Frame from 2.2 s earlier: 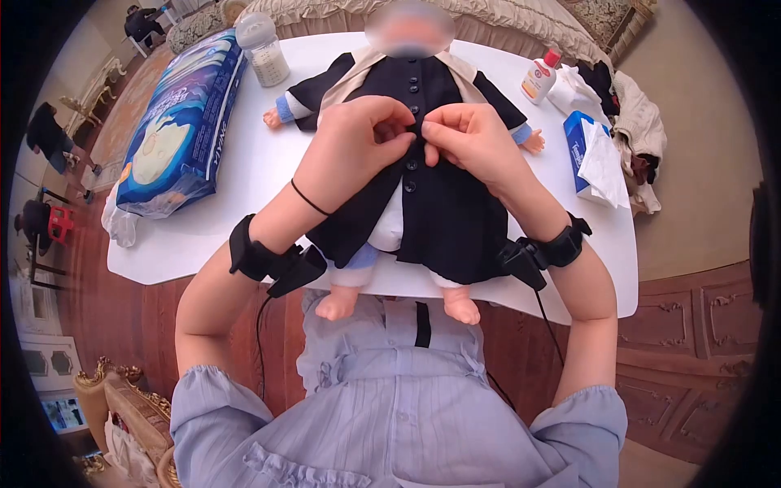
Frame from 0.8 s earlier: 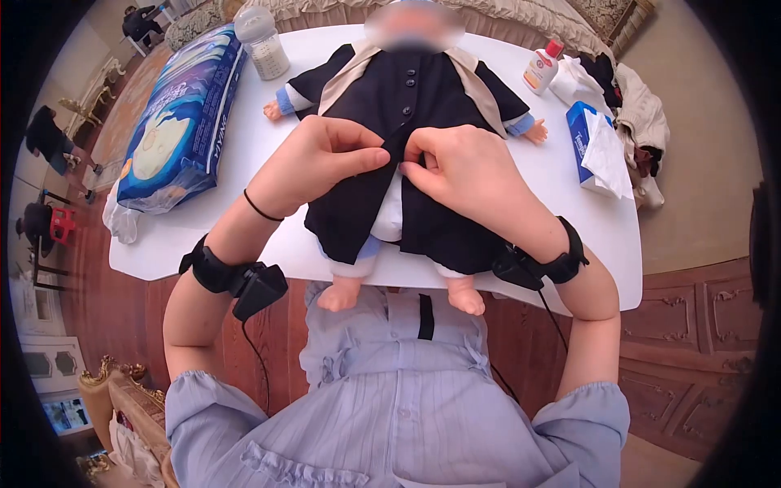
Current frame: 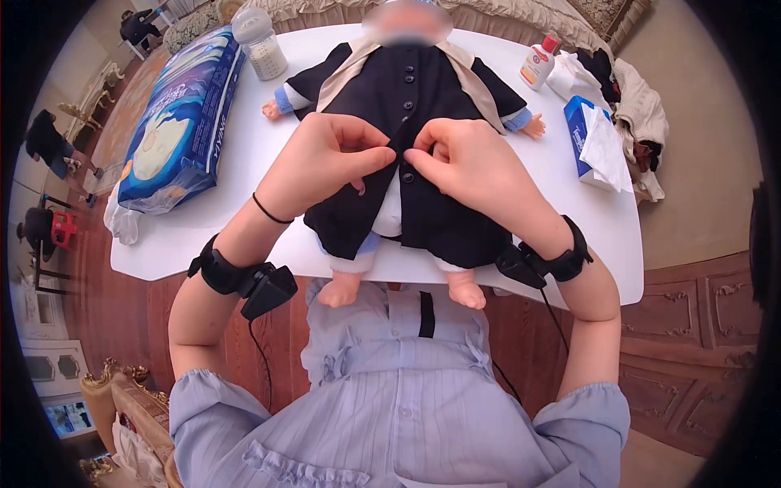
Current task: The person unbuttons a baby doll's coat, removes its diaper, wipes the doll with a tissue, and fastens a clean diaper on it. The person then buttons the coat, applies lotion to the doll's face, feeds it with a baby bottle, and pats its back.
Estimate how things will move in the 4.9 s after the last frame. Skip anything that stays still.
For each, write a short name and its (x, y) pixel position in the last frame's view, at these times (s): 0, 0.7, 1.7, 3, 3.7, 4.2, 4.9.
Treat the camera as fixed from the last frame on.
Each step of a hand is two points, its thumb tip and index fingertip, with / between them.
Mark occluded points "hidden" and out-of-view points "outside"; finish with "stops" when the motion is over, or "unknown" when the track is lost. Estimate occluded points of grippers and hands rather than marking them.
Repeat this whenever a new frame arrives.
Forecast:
left hand: (392, 154)/(386, 156) (395, 158)/(390, 159) (395, 155)/(393, 157) (402, 173)/(393, 158) (385, 186)/(384, 184) (382, 186)/(379, 185) (388, 183)/(387, 180)
right hand: (416, 155)/(426, 155) (413, 158)/(418, 164) (412, 155)/(421, 162) (419, 150)/(417, 158) (404, 198)/(418, 190) (404, 188)/(423, 184) (411, 178)/(416, 188)

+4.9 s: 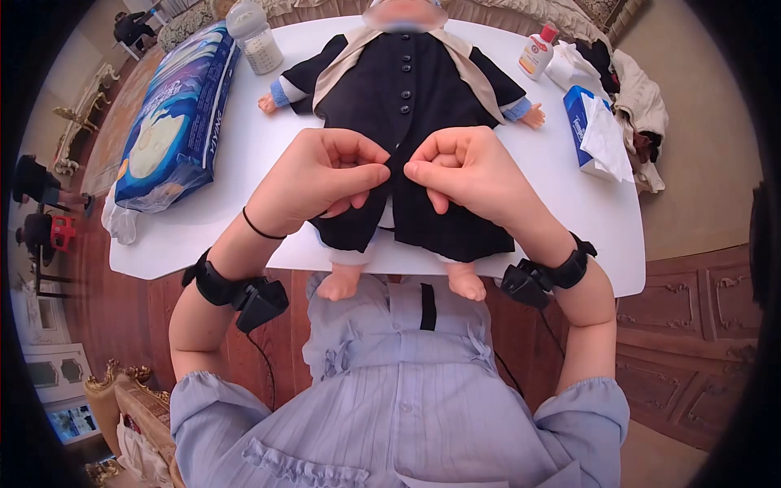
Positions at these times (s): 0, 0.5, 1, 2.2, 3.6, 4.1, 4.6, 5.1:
white lotion bottle with red cap: (537, 54) (537, 54) (537, 54) (537, 54) (537, 54) (536, 20) (447, 44) (445, 58)
left hand: (386, 172)/(385, 170) (392, 171)/(395, 172) (397, 175)/(394, 157) (319, 52)/(309, 63) (418, 152)/(437, 105) (390, 5)/outside outside outside
right hand: (410, 168)/(415, 178) (408, 165)/(415, 175) (414, 163)/(411, 174) (472, 75)/(483, 79) (542, 45)/(566, 43) (521, 18)/(522, 19) (445, 74)/(437, 40) (447, 64)/(441, 39)

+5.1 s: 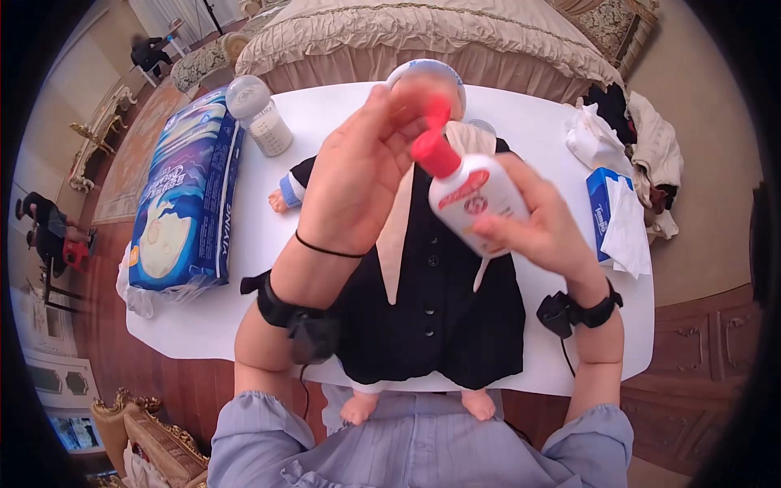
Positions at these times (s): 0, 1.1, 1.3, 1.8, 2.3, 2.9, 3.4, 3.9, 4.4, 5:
white lotion bottle with red cap: (472, 195) (471, 188) (484, 184) (564, 125) stops
left hand: (383, 90)/(427, 99) (449, 150)/(434, 71) (466, 168)/(479, 92) (391, 107)/(415, 104) (377, 106)/(421, 106) (373, 55)/(418, 50) (432, 113)/(413, 73) (429, 119)/(405, 78) (425, 137)/(409, 88) (430, 119)/(417, 77)
right hand: (476, 223)/(470, 175) (483, 199)/(459, 162) (485, 189)/(471, 151) (554, 124)/(568, 115) (560, 117)/(595, 98) (438, 118)/(452, 47) (428, 120)/(426, 77) (428, 111)/(428, 79) (432, 134)/(442, 94) (421, 122)/(438, 81)

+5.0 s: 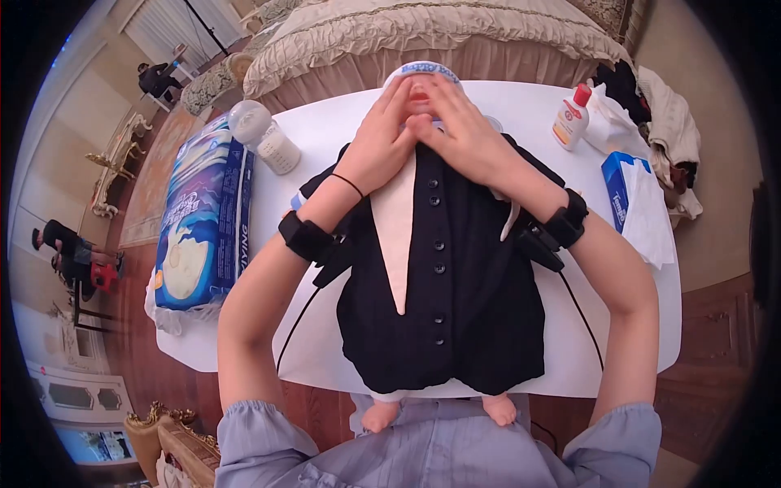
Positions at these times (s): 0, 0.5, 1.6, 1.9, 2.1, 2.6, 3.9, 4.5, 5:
baby doll: (433, 226) (433, 226) (433, 226) (433, 226) (433, 226) (433, 226) (434, 244) (441, 230) (419, 229)
black doll coat with cream collar: (437, 250) (437, 250) (437, 250) (437, 250) (437, 250) (437, 250) (433, 266) (436, 251) (422, 259)
baby bottle with milk: (272, 145) (272, 145) (271, 145) (365, 170) (454, 238) (537, 241) (538, 190) (531, 193) (557, 188)
clear baby bottle cap: (249, 121) (249, 121) (241, 120) (285, 136) (471, 329) (216, 123) (276, 161) stops
left hand: (425, 124)/(408, 82) (427, 125)/(409, 83) (270, 109)/(222, 109) (363, 166)/(236, 74) (548, 393)/(430, 165) (227, 106)/(229, 107) (355, 240)/(373, 233) (396, 145)/(418, 149) (355, 118)/(385, 116)
right hand: (413, 129)/(429, 83) (413, 131)/(440, 86) (443, 188)/(442, 123) (383, 275)/(435, 117) (427, 324)/(503, 205) (480, 327)/(544, 232) (486, 240)/(536, 174) (493, 240)/(530, 172) (506, 248)/(569, 151)

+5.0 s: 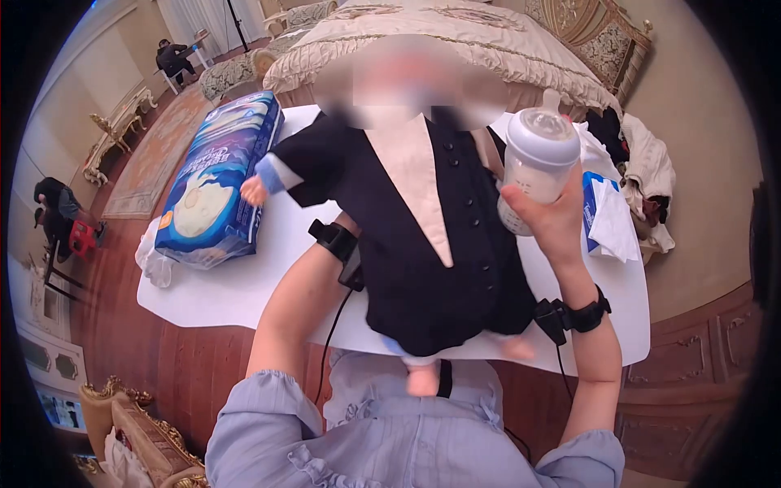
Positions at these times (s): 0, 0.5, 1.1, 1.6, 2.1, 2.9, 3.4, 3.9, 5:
baby doll: (427, 201) (373, 237) (362, 242) (380, 237) hidden hidden hidden hidden hidden
black doll coat with cream collar: (430, 220) (374, 263) (360, 269) (379, 263) hidden hidden hidden hidden hidden
baby bottle with milk: (536, 168) (447, 146) (437, 147) (446, 150) (445, 149) (446, 149) (446, 149) (447, 149) hidden
left hand: (397, 105)/(418, 109) (337, 88)/(364, 83) (316, 98)/(343, 85) (323, 94)/(343, 84) unknown
right hand: (502, 188)/(543, 135) (432, 189)/(461, 115) (425, 184)/(445, 113) (434, 185)/(450, 117) (436, 186)/(452, 120) (438, 189)/(454, 123) unknown

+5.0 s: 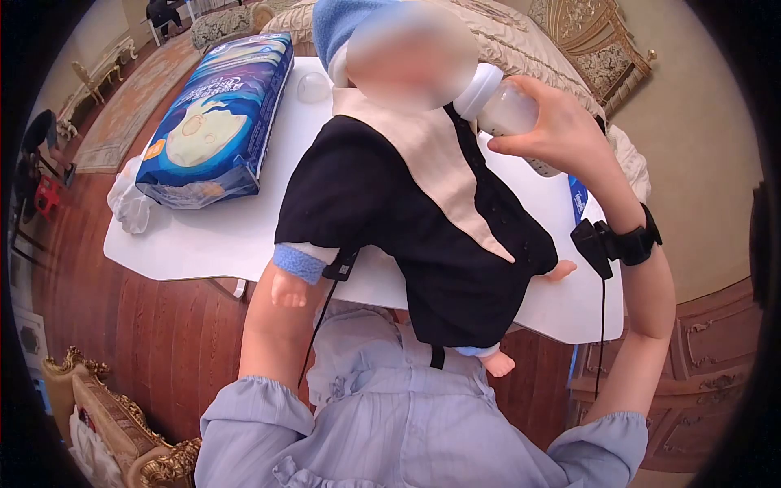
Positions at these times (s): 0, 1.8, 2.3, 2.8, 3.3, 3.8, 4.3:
baby doll: hidden (423, 188) (422, 188) (421, 187) (420, 187) (441, 183) (446, 185)
black doll coat with cream collar: hidden (429, 213) (428, 212) (426, 211) (423, 210) (442, 203) (443, 201)
baby bottle with milk: hidden (506, 111) (506, 111) (503, 110) (529, 121) (587, 144) (553, 132)

